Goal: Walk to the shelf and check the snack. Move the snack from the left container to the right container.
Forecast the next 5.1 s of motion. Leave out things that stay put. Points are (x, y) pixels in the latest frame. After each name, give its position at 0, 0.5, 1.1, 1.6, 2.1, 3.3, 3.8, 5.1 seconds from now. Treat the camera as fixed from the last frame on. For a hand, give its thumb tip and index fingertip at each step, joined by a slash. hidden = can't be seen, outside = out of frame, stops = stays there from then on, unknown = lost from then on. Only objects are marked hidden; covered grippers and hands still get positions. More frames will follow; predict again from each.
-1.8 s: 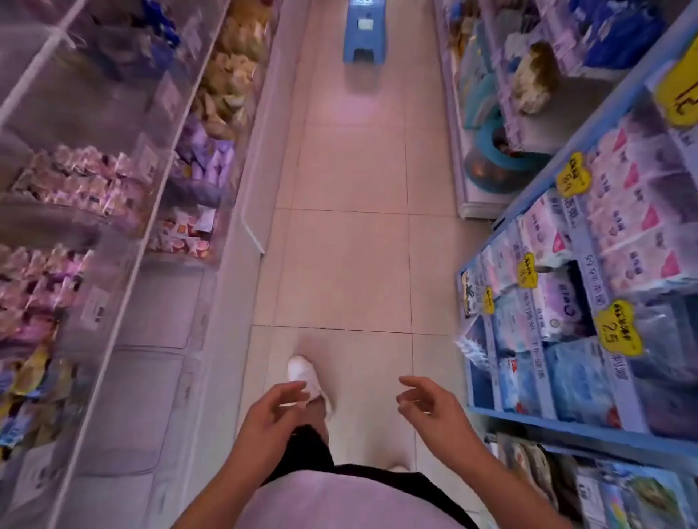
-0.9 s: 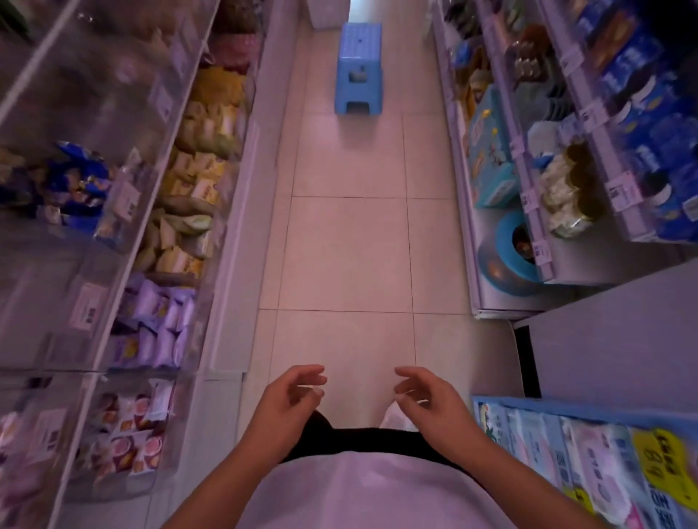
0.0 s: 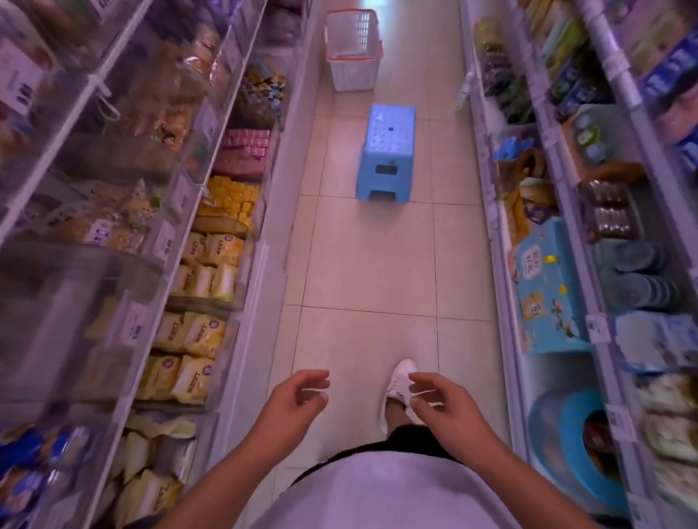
blue snack cup: hidden hidden hidden hidden hidden hidden (265, 80) (264, 47)
left hand: (323, 398)/(330, 378) (340, 218)/(338, 206) (312, 110)/(315, 101) (302, 52)/(298, 40) (275, 42)/(267, 43) (276, 89)/(265, 87) (279, 85)/(268, 85) (281, 56)/(264, 50)
right hand: (415, 402)/(407, 380) (406, 212)/(398, 202) (373, 107)/(367, 100) (352, 40)/(345, 38) (291, 7)/(283, 13) (273, 81)/(263, 81) (268, 74)/(260, 73) (260, 34)/(258, 41)

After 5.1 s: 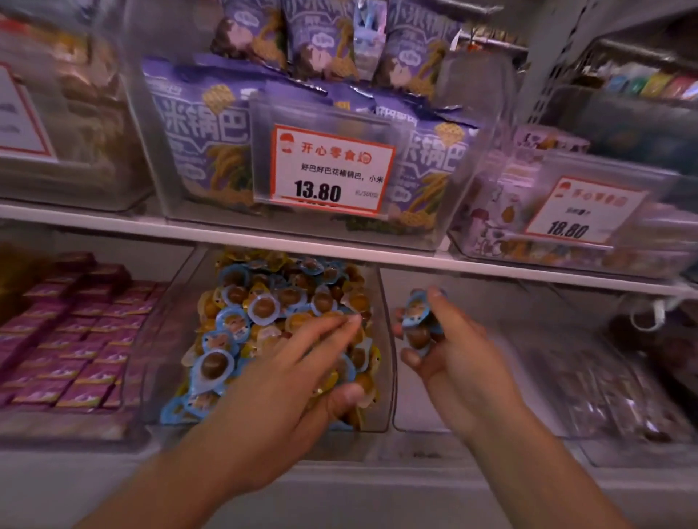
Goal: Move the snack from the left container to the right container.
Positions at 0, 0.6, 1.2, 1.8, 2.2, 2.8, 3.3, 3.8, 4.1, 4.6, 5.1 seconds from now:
blue snack cup: (418, 322) (455, 376) stops
blue snack cup: hidden hidden hidden (253, 303) (360, 309) hidden hidden hidden hidden hidden hidden
blue snack cup: hidden hidden hidden (317, 305) (358, 309) (413, 329) (448, 342) stops
bunch of blue snack cups: hidden hidden hidden hidden hidden hidden hidden (304, 312) (314, 312) (306, 310) (309, 328)
left hand: (354, 381)/(358, 312) (286, 332)/(288, 308) (253, 324)/(273, 295) (257, 299)/(263, 276) (336, 334)/(338, 286) (284, 349)/(291, 331) (277, 354)/(272, 286) (278, 315)/(281, 302) (271, 310)/(258, 273) (275, 342)/(278, 318) (275, 322)/(282, 300)
right hand: (424, 290)/(409, 296) (308, 330)/(304, 287) (266, 332)/(263, 298) (311, 289)/(307, 279) (335, 300)/(322, 303) (407, 295)/(392, 286) (270, 336)/(270, 296) (306, 312)/(301, 309) (312, 309)/(311, 303) (303, 314)/(298, 299) (299, 331)/(293, 305)

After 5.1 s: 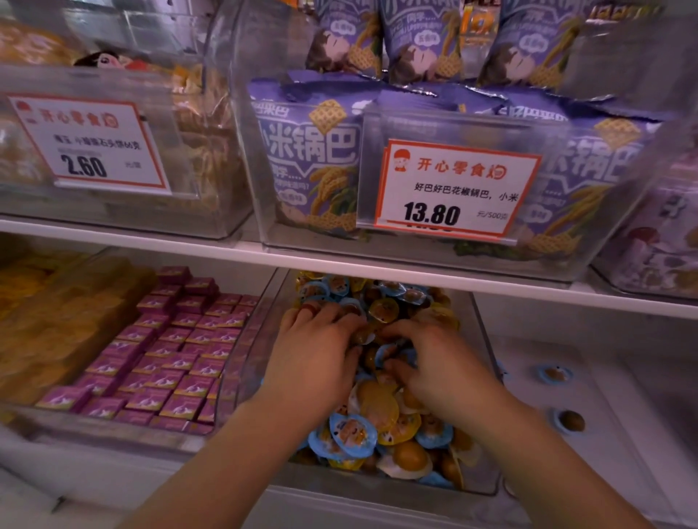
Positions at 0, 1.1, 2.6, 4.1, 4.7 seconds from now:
bunch of blue snack cups: (393, 353) (400, 331) hidden hidden hidden
blue snack cup: hidden hidden hidden (326, 411) (350, 365)
blue snack cup: hidden hidden hidden (365, 413) (419, 354)
left hand: (358, 346)/(364, 321) (358, 323)/(362, 315) (363, 455)/(351, 408) (336, 420)/(318, 412) (350, 377)/(328, 382)
right hand: (383, 357)/(375, 327) (390, 329)/(397, 311) (419, 445)/(392, 393) (359, 434)/(355, 383) (410, 370)/(403, 336)

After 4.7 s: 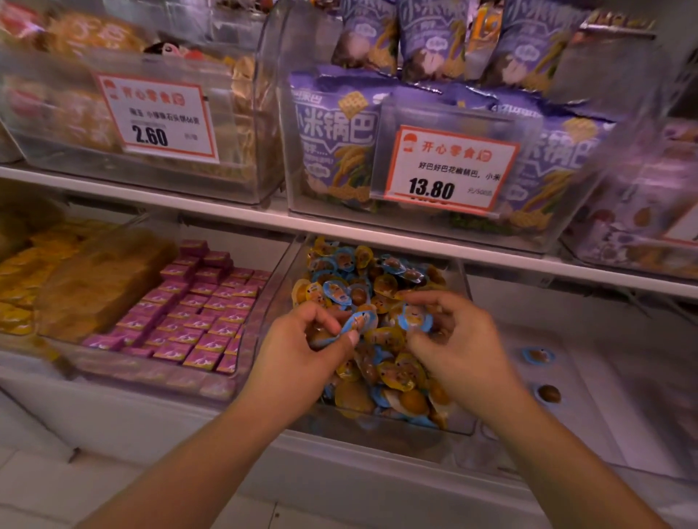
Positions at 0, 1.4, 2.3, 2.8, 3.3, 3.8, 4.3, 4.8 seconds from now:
blue snack cup: (354, 324) (517, 338) hidden hidden hidden hidden hidden hidden
blue snack cup: (414, 319) (527, 316) hidden hidden hidden hidden hidden hidden
bunch of blue snack cups: hidden hidden hidden (357, 293) (437, 294) (402, 363) (412, 345) (419, 322)
left hand: (354, 334)/(336, 336) (410, 348)/(412, 314) (346, 325)/(343, 286) (335, 313)/(321, 259) (349, 337)/(351, 325) (385, 341)/(389, 326) (376, 335)/(379, 318) (409, 337)/(419, 310)
right hand: (406, 332)/(402, 302) (500, 313)/(502, 299) (366, 274)/(375, 261) (356, 302)/(330, 277) (424, 302)/(406, 273) (384, 372)/(385, 334) (403, 343)/(407, 336) (416, 297)/(385, 298)

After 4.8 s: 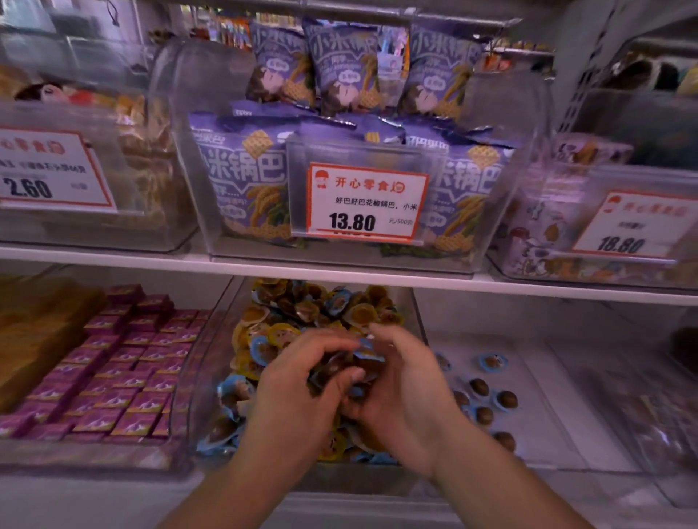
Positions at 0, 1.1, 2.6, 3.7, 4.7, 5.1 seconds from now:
left hand: (357, 372)/(362, 344) (289, 358)/(302, 335) (290, 366)/(284, 342) (272, 323)/(282, 317) (357, 388)/(363, 359) (314, 387)/(305, 384)
right hand: (360, 329)/(328, 334) (464, 311)/(447, 303) (359, 337)/(362, 335) (355, 317)/(344, 309) (465, 336)/(455, 328) (363, 400)/(351, 347)

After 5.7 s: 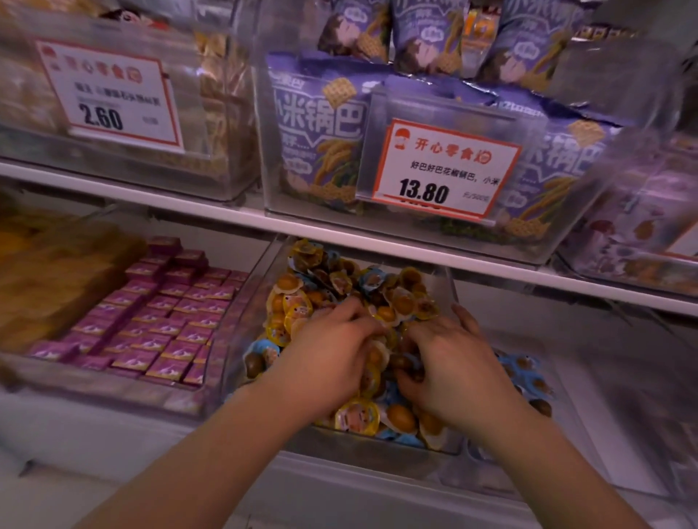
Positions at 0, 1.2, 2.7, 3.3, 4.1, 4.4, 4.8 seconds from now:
blue snack cup: hidden hidden (377, 408) (387, 319) (520, 353) hidden hidden
blue snack cup: hidden hidden hidden (434, 305) (537, 338) hidden hidden
left hand: (367, 343)/(384, 326) (423, 419)/(429, 376) (382, 410)/(409, 369) (391, 321)/(386, 289) (404, 356)/(412, 345) (362, 336)/(374, 329) (256, 367)/(265, 342)
right hand: (396, 373)/(406, 352) (486, 356)/(480, 341) (418, 402)/(400, 369) (422, 313)/(412, 310) (513, 349)/(513, 323) (529, 334)/(513, 323) (315, 382)/(292, 361)

